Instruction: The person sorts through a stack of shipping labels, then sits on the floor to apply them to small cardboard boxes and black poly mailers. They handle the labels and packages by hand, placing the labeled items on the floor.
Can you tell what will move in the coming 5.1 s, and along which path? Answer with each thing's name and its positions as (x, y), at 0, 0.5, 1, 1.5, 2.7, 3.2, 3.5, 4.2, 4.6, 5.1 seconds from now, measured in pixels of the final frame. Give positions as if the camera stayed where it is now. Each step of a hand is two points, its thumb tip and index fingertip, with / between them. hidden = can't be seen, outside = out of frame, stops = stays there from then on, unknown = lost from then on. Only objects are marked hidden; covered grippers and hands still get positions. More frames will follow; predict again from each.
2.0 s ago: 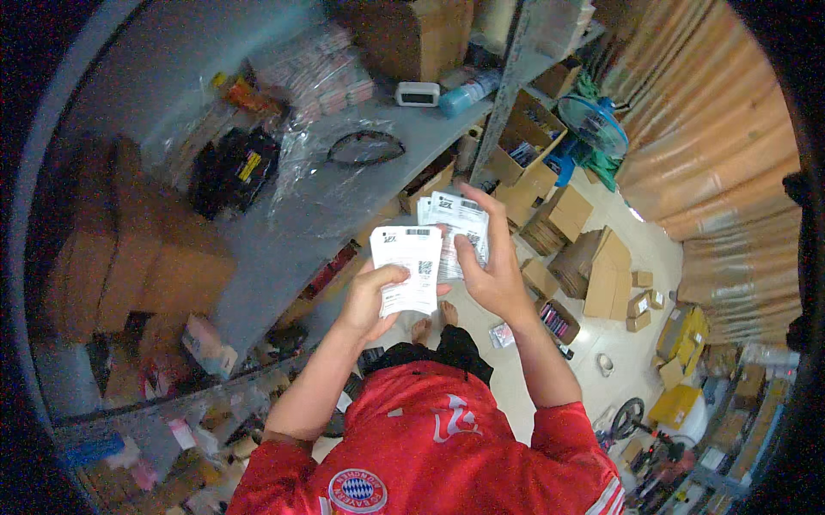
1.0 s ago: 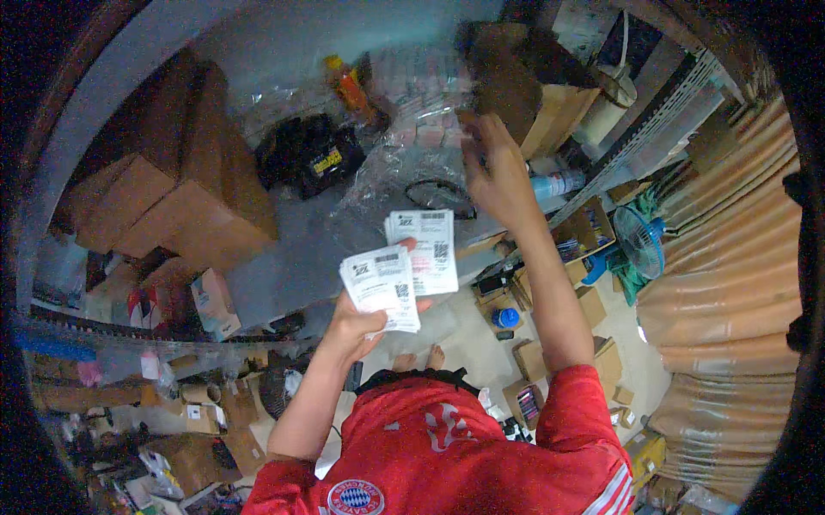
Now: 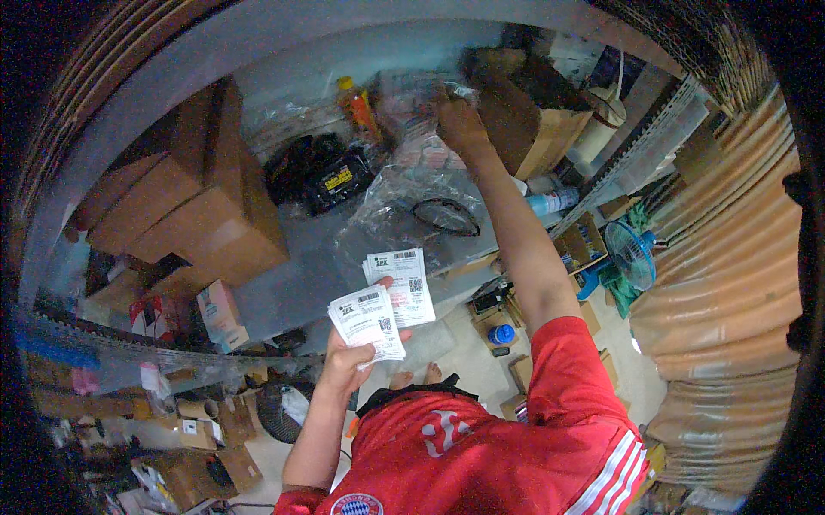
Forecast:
thick stack of white shipping labels: (367, 326) (365, 322) (365, 322) (363, 321) (396, 321) (422, 380) (442, 386) (572, 484) outside outside
thin stack of white shipping labels: (401, 285) (399, 284) (398, 283) (398, 284) (435, 359) (442, 402) (459, 407) (585, 501) outside hidden
small pink plastic packet: hidden hidden hidden hidden (395, 399) (439, 403) (472, 384) hidden hidden hidden
left hand: (375, 356)/(381, 289) (371, 357)/(378, 287) (369, 355)/(377, 286) (367, 354)/(378, 284) (368, 337)/(423, 333) (410, 404)/(434, 387) (429, 406)/(456, 384) (548, 501)/(580, 483) outside unknown
right hand: (442, 114)/(436, 95) (450, 116)/(443, 97) (450, 112)/(437, 88) (446, 116)/(432, 95) (408, 411)/(420, 404) (443, 413)/(451, 413) (443, 411)/(447, 421) (582, 504)/(593, 487) outside unknown

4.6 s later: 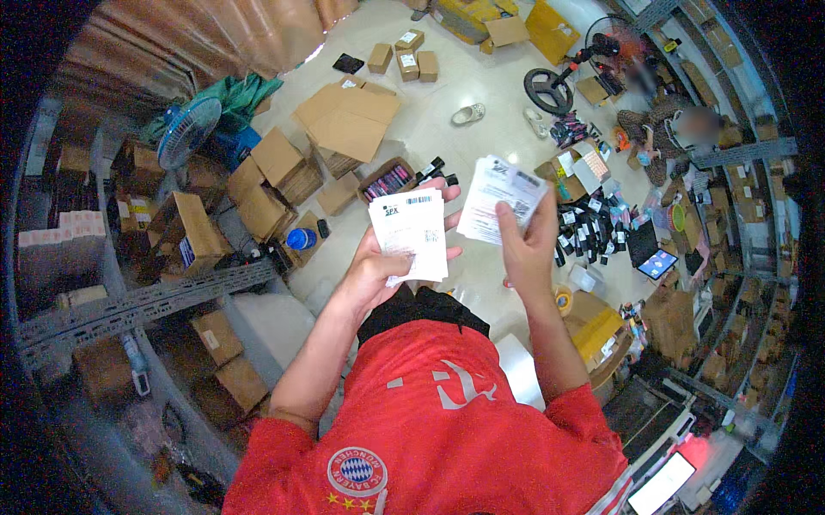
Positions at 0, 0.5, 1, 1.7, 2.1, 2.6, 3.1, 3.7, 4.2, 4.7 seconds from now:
thick stack of white shipping labels: (410, 234) (452, 212) (448, 191) (433, 181) (417, 185) (385, 220) (314, 274) (231, 389) (243, 469) outside
thin stack of white shipping labels: (500, 202) (550, 218) (537, 179) (513, 191) (483, 191) (459, 196) (369, 222) (239, 351) (217, 441) (245, 495)
single white shipping label: hidden hidden hidden hidden (439, 174) (411, 192) (335, 235) (240, 360) (229, 446) outside
left hand: (421, 267)/(436, 183) (461, 246)/(487, 171) (447, 225)/(469, 156) (433, 211)/(440, 147) (427, 200)/(414, 148) (397, 228)/(398, 198) (326, 281)/(324, 249) (239, 395)/(228, 375) (246, 467)/(237, 459) outside
right hand: (496, 209)/(513, 180) (547, 227)/(541, 204) (515, 193)/(533, 180) (488, 192)/(493, 188) (443, 202)/(459, 188) (426, 215)/(432, 200) (351, 251)/(355, 237) (245, 362)/(245, 354) (220, 443)/(224, 439) (244, 490)/(239, 493)

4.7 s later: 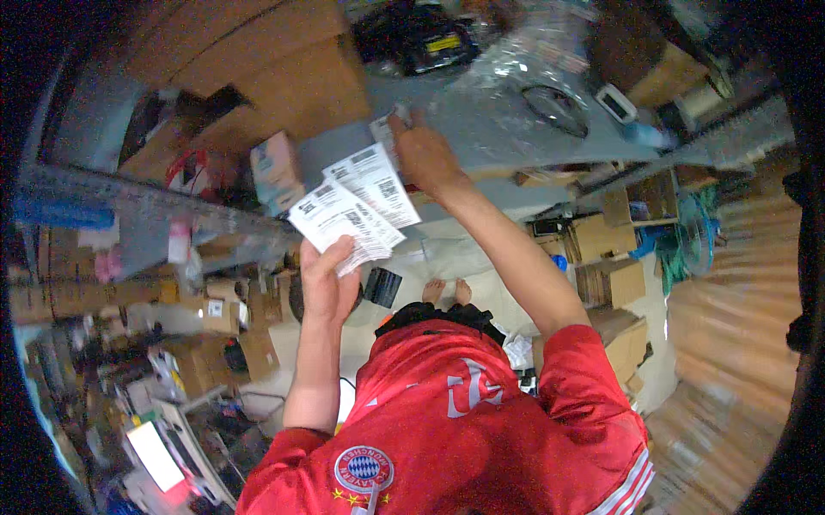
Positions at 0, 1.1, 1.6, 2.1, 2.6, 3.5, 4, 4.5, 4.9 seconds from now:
thick stack of white shipping labels: (340, 228) (337, 239) (364, 245) (387, 270) (421, 313) (425, 362) (418, 301) (382, 281) (402, 302)
thin stack of white shipping labels: (391, 139) (401, 124) stops
single white shipping label: (375, 188) (399, 177) (374, 224) hidden hidden hidden hidden hidden hidden
bunch of flat pink-red boxes: hidden hidden hidden hidden hidden hidden (398, 182) (399, 265) (423, 291)
left hand: (345, 237)/(336, 202) (335, 252)/(334, 224) (369, 254)/(362, 234) (380, 262)/(389, 245) (417, 304)/(415, 293) (426, 355)/(424, 344) (408, 289)/(413, 279) (392, 262)/(383, 257) (416, 289)/(410, 282)
right hand: (399, 143)/(393, 125) (417, 177)/(416, 176) (388, 236)/(388, 228) (399, 263)/(401, 261) (432, 158)/(429, 154) (419, 147)/(417, 133) (417, 194)/(407, 173) (438, 165)/(415, 153) (436, 148)/(417, 139)

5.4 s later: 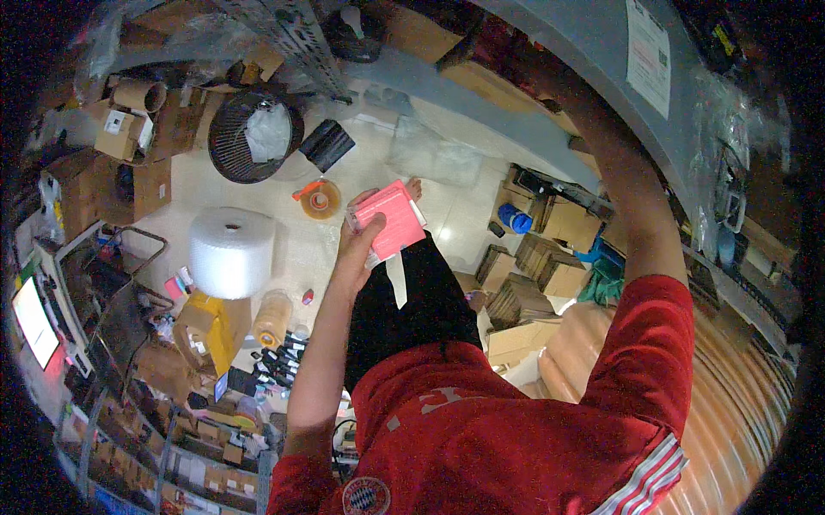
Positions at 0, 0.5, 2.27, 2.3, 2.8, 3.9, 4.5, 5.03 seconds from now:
thick stack of white shipping labels: (358, 225) (366, 227) (540, 208) (554, 204) (570, 306) (390, 241) (392, 210) (393, 212)
bunch of flat pink-red boxes: (391, 219) (400, 224) (571, 237) (579, 235) (555, 330) (384, 316) (401, 300) (407, 299)
left hand: (385, 216)/(376, 193) (391, 221)/(384, 197) (560, 232)/(568, 183) (565, 235)/(577, 188) (559, 335)/(594, 299) (381, 241)/(395, 243) (383, 206)/(400, 213) (384, 210)/(402, 215)
right hand: (529, 55)/(517, 31) (541, 45)/(534, 24) (592, 265)/(580, 231) (593, 270)/(583, 235) (542, 352)/(550, 320) (384, 323)/(384, 312) (399, 306)/(398, 300) (390, 281)/(384, 276)

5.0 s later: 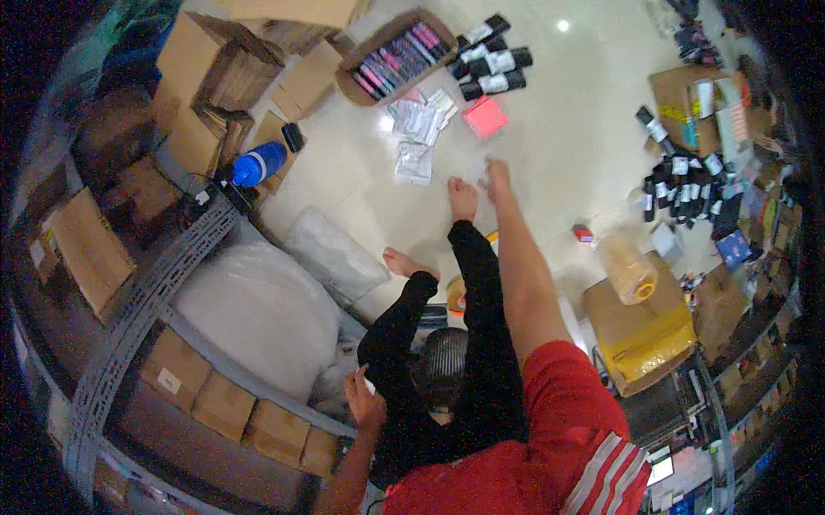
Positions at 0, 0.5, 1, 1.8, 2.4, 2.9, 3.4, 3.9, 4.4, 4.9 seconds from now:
thick stack of white shipping labels: (367, 385) (301, 462) outside outside outside outside outside (178, 472) (158, 481) (143, 466)
left hand: (372, 394)/(364, 368) (309, 472)/(277, 408) unknown
right hand: (484, 156)/(488, 158) (352, 494)/(307, 477) unknown

